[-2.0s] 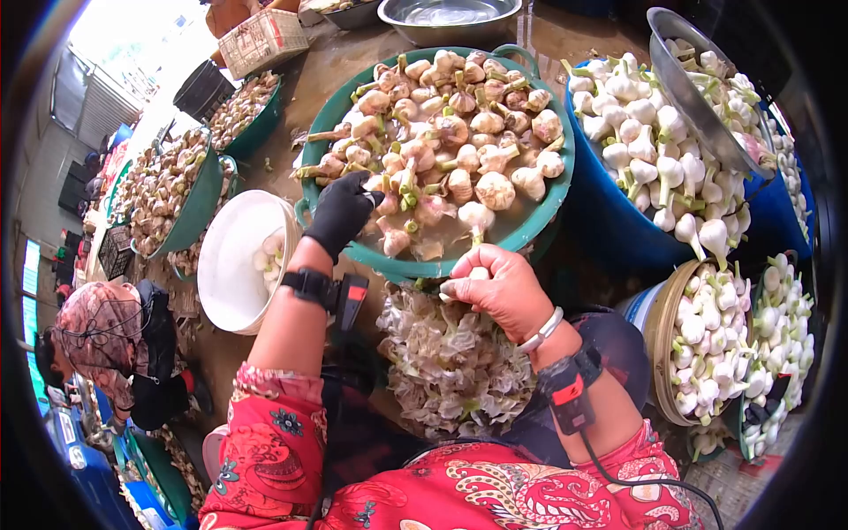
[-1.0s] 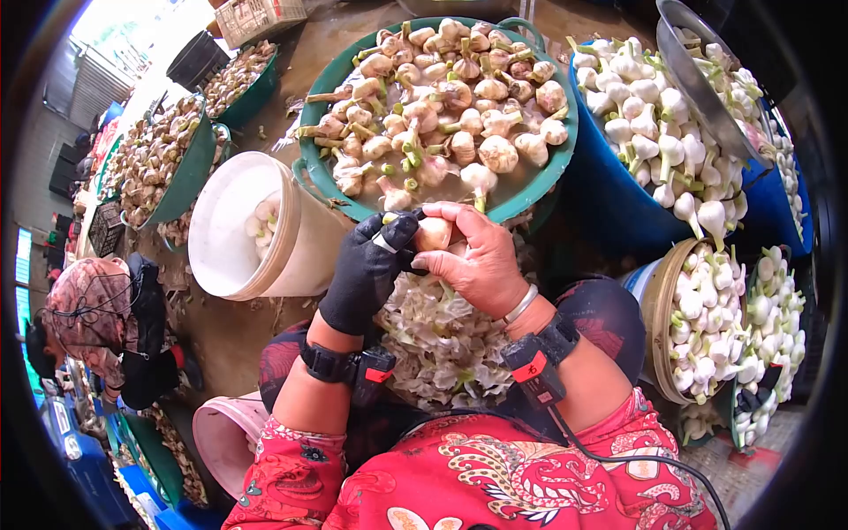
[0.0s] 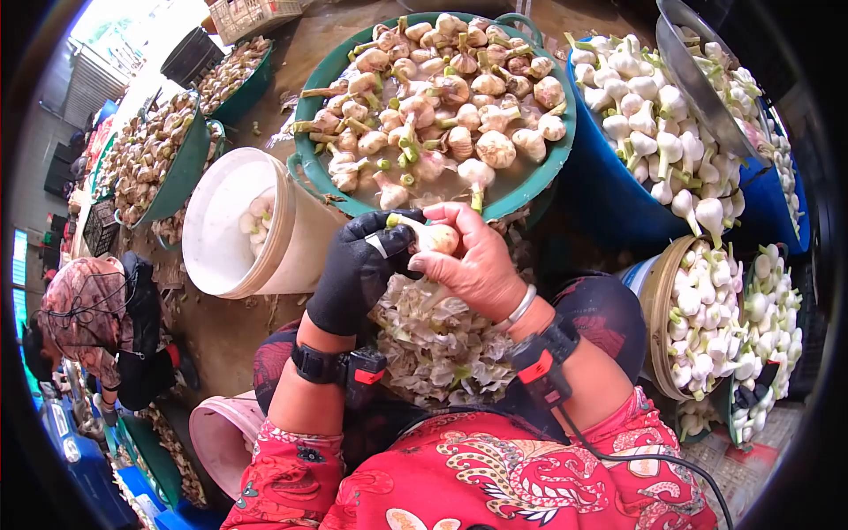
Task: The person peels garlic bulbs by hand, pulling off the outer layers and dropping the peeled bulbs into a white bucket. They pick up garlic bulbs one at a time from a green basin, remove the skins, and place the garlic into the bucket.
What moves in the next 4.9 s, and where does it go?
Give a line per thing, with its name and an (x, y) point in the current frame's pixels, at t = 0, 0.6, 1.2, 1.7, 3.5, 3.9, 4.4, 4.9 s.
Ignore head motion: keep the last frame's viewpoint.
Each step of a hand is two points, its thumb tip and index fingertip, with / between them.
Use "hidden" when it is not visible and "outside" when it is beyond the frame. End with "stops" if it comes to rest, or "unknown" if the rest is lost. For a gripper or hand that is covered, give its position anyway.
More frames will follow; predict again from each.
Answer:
white garlic bulb with short stem: (460, 280) (475, 291) (466, 320) hidden (195, 400) hidden hidden hidden
small garlic bulb with green stem: (436, 238) (445, 255) (438, 290) (443, 262) (167, 368) hidden hidden hidden
pinkish garlic bulb: (392, 193) (392, 193) (392, 193) (392, 193) (392, 193) (392, 193) (413, 197) (439, 201)
left hand: (405, 231)/(419, 218) (408, 238)/(415, 217) (424, 268)/(427, 249) (425, 250)/(430, 241) (207, 346)/(192, 343) (401, 254)/(394, 252) (391, 201)/(395, 189) (415, 209)/(416, 197)
right hand: (420, 244)/(433, 202) (454, 216)/(432, 248) (430, 248)/(450, 296) (437, 231)/(436, 240) (140, 342)/(152, 322) (389, 166)/(373, 166) (457, 204)/(453, 201) (447, 231)/(449, 171)

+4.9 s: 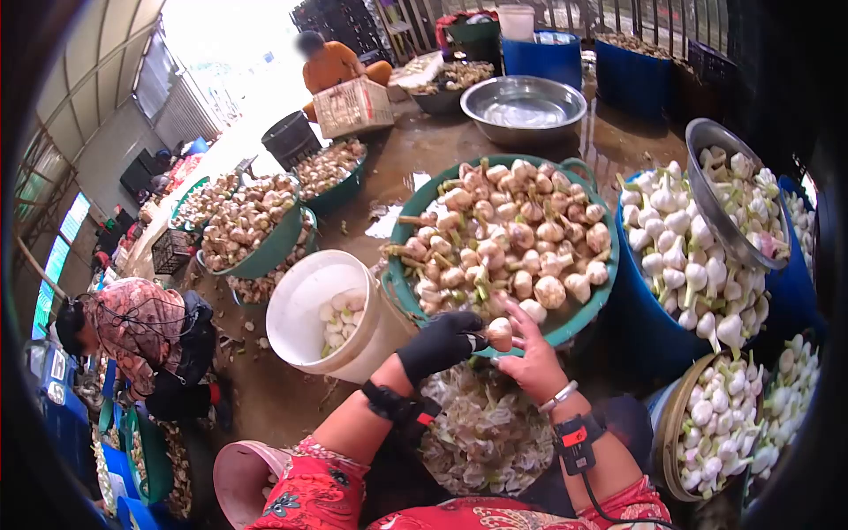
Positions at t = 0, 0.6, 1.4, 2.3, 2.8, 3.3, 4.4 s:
pinkish garlic bulb: (500, 333) (496, 347) (495, 354) (513, 352) (511, 373) (434, 332) hidden
left hand: (481, 338)/(483, 329) (470, 343)/(482, 335) (470, 349)/(481, 342) (483, 366)/(489, 355) (453, 347)/(463, 339) (413, 346)/(417, 320) (438, 323)/(444, 312)
right hand: (501, 357)/(509, 313) (484, 365)/(491, 330) (495, 353)/(495, 335) (508, 351)/(510, 344) (525, 376)/(501, 353) (507, 359)/(505, 333) (505, 353)/(506, 340)

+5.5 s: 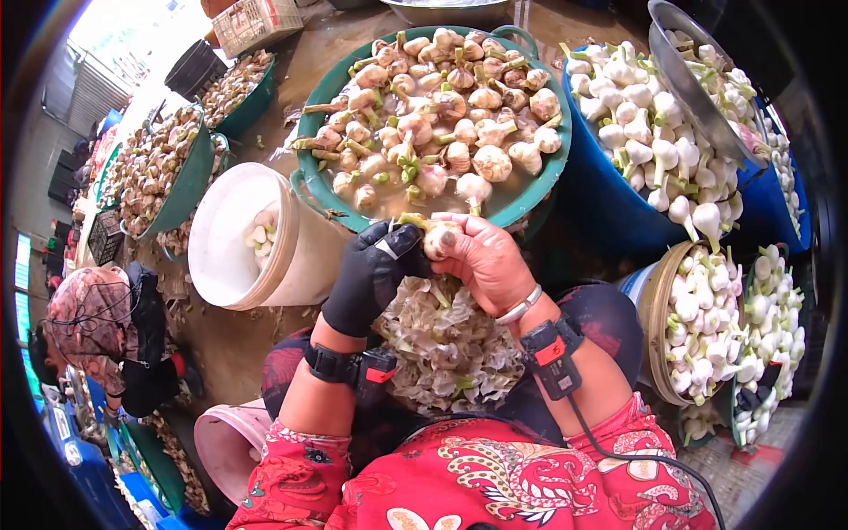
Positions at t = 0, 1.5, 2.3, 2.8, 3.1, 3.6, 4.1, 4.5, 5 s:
small garlic bulb with thin stem: (441, 240) (453, 252) (441, 250) (394, 234) (413, 248) (422, 237) (413, 250) (423, 249) (427, 252)
left hand: (415, 236)/(423, 241) (414, 251)/(424, 233) (404, 248)/(409, 221) (378, 231)/(391, 223) (384, 234)/(398, 219) (397, 233)/(408, 225) (425, 285)/(408, 268) (418, 282)/(408, 263) (424, 284)/(420, 270)
right hand: (441, 237)/(432, 218) (449, 232)/(449, 242) (441, 250)/(439, 229) (425, 304)/(428, 298) (434, 283)/(446, 282) (441, 247)/(440, 229) (435, 257)/(430, 249) (455, 255)/(453, 258) (457, 256)/(458, 261)

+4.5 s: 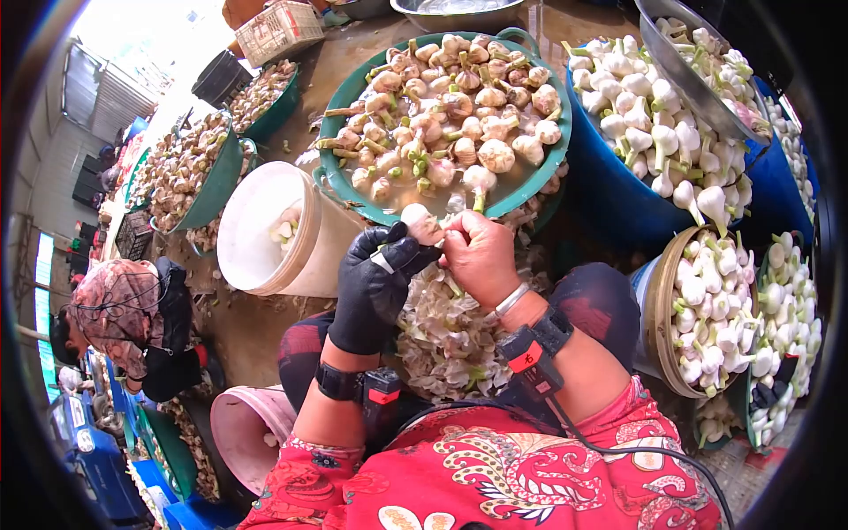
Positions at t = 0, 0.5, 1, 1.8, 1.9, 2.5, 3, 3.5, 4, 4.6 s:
small garlic bulb with thin stem: (420, 223) (425, 227) (196, 291) hidden hidden hidden hidden hidden hidden hidden
tan garlic bulb with green stem: hidden hidden hidden hidden hidden (444, 212) (437, 220) (438, 219) (434, 255) (384, 210)
left hand: (412, 248)/(405, 233) (423, 256)/(419, 243) (192, 310)/(192, 300) (426, 195)/(414, 183) (428, 195)/(413, 186) (395, 209)/(401, 202) (405, 204)/(419, 200) (406, 217)/(417, 213) (395, 224)/(406, 210) (360, 206)/(376, 199)
right hand: (451, 230)/(449, 233) (451, 230)/(453, 234) (482, 202)/(481, 192) (450, 250)/(453, 244) (451, 240)/(454, 234) (433, 229)/(441, 195) (430, 239)/(438, 193) (432, 230)/(437, 200) (441, 230)/(412, 249) (432, 277)/(430, 274)

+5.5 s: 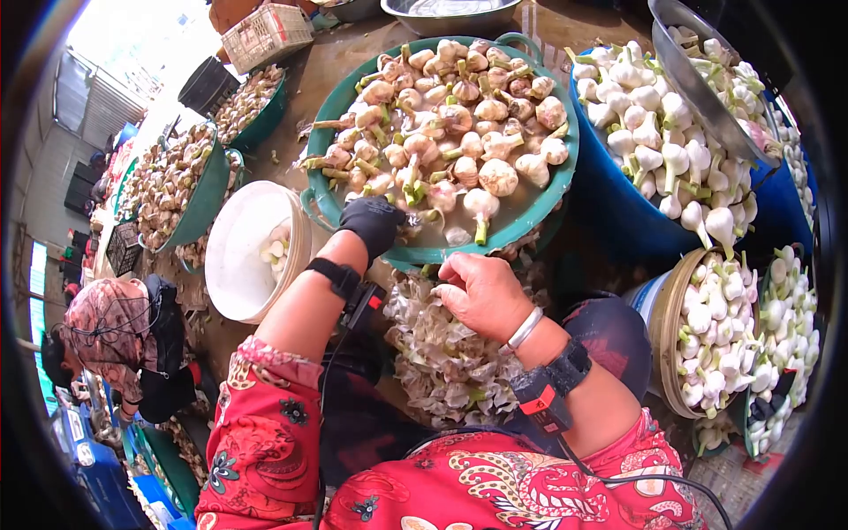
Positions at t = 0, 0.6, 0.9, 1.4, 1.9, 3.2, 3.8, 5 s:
long-stemmed garlic bulb: (406, 245) (435, 266) (445, 255) (444, 265) (452, 265) (418, 256) hidden hidden
plump garlic bulb with green stem: (441, 195) (441, 195) (441, 195) (441, 195) (441, 195) (441, 195) (441, 195) (433, 269)
left hand: (387, 228)/(397, 220) (411, 270)/(425, 257) (397, 260)/(417, 252) (411, 270)/(421, 265) (420, 275)/(426, 270) (389, 267)/(398, 250) (351, 226)/(358, 194) (389, 265)/(407, 255)
right hand: (443, 289)/(449, 277) (417, 293)/(428, 238) (426, 282)/(436, 238) (432, 273)/(440, 239) (439, 267)/(444, 247) (433, 308)/(440, 300) (438, 321)/(442, 313) (429, 276)/(423, 247)

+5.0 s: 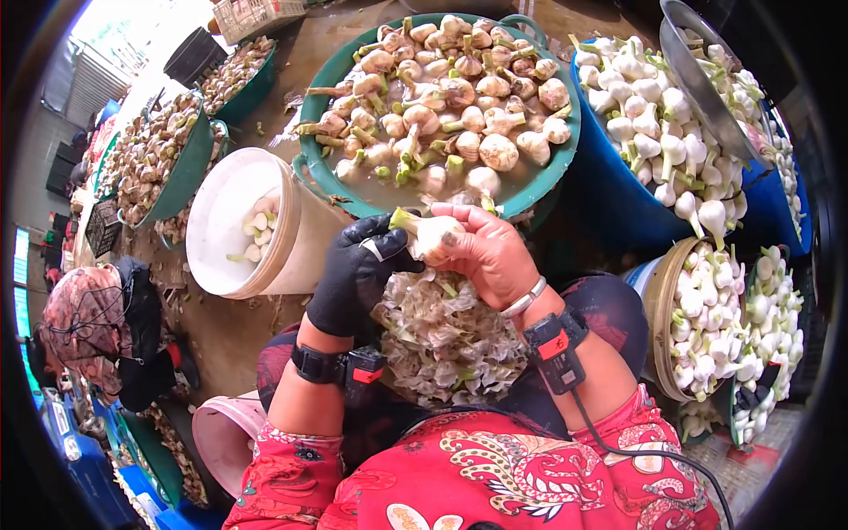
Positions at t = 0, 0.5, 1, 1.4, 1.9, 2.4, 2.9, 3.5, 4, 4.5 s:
plump garlic bulb with green stem: (436, 238) (451, 254) (451, 262) (439, 258) (439, 251) (373, 212) hidden hidden hidden hidden
large garlic bulb with thick stem: hidden (453, 196) (453, 196) (453, 196) (453, 196) (453, 196) (453, 196) (475, 195) (440, 247) (438, 245)
left hand: (397, 230)/(414, 221) (416, 255)/(423, 237) (414, 264)/(424, 226) (413, 244)/(421, 230) (418, 245)/(422, 223) (343, 209)/(356, 202) (350, 184)/(349, 157) (456, 175)/(455, 166) (404, 233)/(412, 227) (403, 244)/(408, 235)
right hand: (440, 242)/(432, 213) (465, 228)/(446, 228) (462, 232)/(433, 248) (458, 231)/(443, 233) (456, 254)/(461, 243) (493, 227)/(504, 234) (459, 281)/(460, 278) (479, 232)/(496, 180) (447, 217)/(440, 213) (434, 248)/(432, 208)

